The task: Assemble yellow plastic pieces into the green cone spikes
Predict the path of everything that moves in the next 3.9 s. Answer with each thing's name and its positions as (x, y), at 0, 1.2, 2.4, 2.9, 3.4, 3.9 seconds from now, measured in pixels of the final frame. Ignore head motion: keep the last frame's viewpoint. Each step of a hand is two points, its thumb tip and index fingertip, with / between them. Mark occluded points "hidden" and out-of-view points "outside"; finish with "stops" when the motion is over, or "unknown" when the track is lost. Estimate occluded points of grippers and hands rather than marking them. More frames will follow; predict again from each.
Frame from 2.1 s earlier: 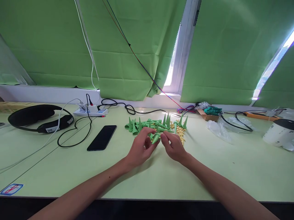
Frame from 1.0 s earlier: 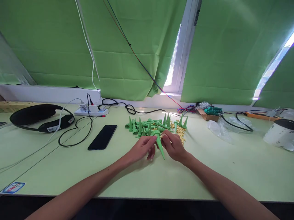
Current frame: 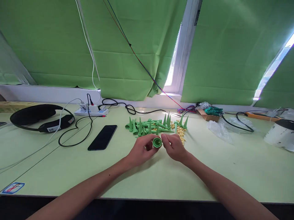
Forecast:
green cone spike: (157, 143) (157, 139) (161, 136) (159, 142) (161, 146) (158, 139)
left hand: (159, 146)/(160, 143) (157, 137)/(153, 146) (157, 137)/(155, 146) (158, 137)/(156, 146) (160, 143)/(156, 144) (161, 143)/(160, 142)

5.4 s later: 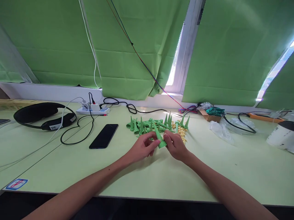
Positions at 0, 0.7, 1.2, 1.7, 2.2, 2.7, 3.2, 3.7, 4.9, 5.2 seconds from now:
green cone spike: (159, 137) (159, 140) (161, 136) (161, 143) (163, 147) (161, 144) (159, 141) (161, 136) (159, 140) (159, 139)
left hand: (161, 141)/(159, 143) (160, 144)/(162, 142) (160, 140)/(157, 135) (159, 136)/(159, 148) (162, 142)/(161, 146) (163, 145)/(159, 140) (161, 144)/(159, 138) (160, 135)/(161, 148) (161, 142)/(159, 145) (160, 141)/(154, 146)

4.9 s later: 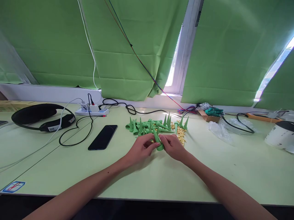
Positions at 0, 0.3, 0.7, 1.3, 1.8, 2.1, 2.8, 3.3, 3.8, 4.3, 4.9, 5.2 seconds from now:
green cone spike: (158, 141) (157, 140) (155, 143) (155, 143) (154, 144) (154, 145) (154, 144) (154, 144) (154, 147) (155, 151) (154, 146) (154, 146)
yellow plastic valve body: hidden hidden (157, 135) (157, 147) (156, 148) (156, 148) (156, 148) (155, 149) (157, 150) (159, 152) (158, 144) (158, 145)
left hand: (160, 143)/(158, 146) (159, 142)/(153, 147) (156, 133)/(155, 141) (155, 134)/(157, 145) (157, 136)/(158, 147) (157, 136)/(158, 147) (157, 137)/(158, 147) (156, 136)/(156, 144) (157, 137)/(154, 140) (159, 143)/(154, 146) (156, 141)/(152, 144) (157, 141)/(152, 144)
right hand: (159, 136)/(168, 145) (159, 134)/(168, 144) (156, 138)/(166, 146) (154, 148)/(164, 152) (155, 149)/(163, 154) (155, 150)/(163, 155) (153, 150)/(162, 156) (154, 150)/(163, 153) (156, 146)/(167, 151) (165, 133)/(171, 146) (169, 134)/(174, 145) (170, 134)/(177, 143)

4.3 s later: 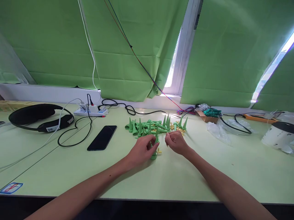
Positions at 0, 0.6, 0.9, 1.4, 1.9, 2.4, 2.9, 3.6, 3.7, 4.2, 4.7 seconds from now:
green cone spike: (154, 152) (154, 146) (154, 146) (154, 145) (154, 142) (154, 142) (154, 142) (154, 146) stops
yellow plastic valve body: (159, 152) (158, 145) stops
small yellow plastic plug: hidden hidden hidden hidden hidden hidden (171, 136) (156, 135) (155, 136) stops
left hand: (158, 143)/(154, 147) (156, 141)/(152, 144) (156, 142)/(152, 144) (156, 140)/(153, 140) (163, 159)/(159, 164) (163, 159)/(159, 165) (163, 159)/(158, 163) (154, 135)/(152, 142) stops
right hand: (164, 134)/(170, 147) (169, 135)/(173, 145) (169, 135)/(177, 143) (171, 129)/(172, 130) (173, 134)/(170, 135) (174, 137)/(170, 137) (173, 135)/(170, 137) (160, 137)/(156, 138) (159, 139)/(155, 139) stops

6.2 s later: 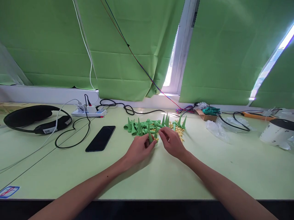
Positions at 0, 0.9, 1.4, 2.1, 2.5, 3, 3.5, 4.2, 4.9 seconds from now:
green cone spike: (150, 139) (149, 139) (150, 140) (150, 140) (150, 140) (153, 143) (158, 152) (156, 149) (155, 149)
yellow plastic valve body: (155, 141) (153, 139) (155, 140) (155, 140) (155, 140) (157, 144) (158, 146) (159, 150) hidden
small yellow plastic plug: (159, 133) (156, 137) (156, 138) (158, 135) (158, 136) hidden hidden hidden hidden
left hand: (156, 141)/(153, 146) (155, 139)/(151, 143) (155, 141)/(151, 147) (155, 141)/(153, 145) (156, 141)/(152, 146) (157, 145)/(152, 151) (159, 153)/(157, 157) (157, 150)/(155, 156) (158, 149)/(152, 155)
right hand: (160, 133)/(159, 137) (158, 135)/(159, 141) (158, 136)/(160, 142) (159, 135)/(163, 142) (159, 134)/(164, 142) (156, 135)/(163, 147) (153, 138)/(167, 151) (157, 140)/(161, 147) (156, 139)/(164, 149)

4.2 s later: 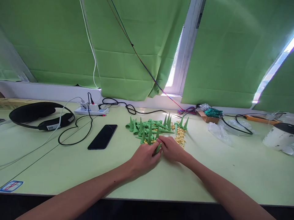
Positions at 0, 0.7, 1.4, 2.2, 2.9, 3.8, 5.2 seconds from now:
green cone spike: (158, 149) (157, 149) (156, 147) (155, 144) stops
yellow plastic valve body: (161, 150) hidden hidden (158, 144) stops
left hand: (159, 150)/(157, 156) (159, 149)/(154, 155) (159, 148)/(154, 154) (158, 145)/(153, 151) (158, 145)/(153, 151) stops

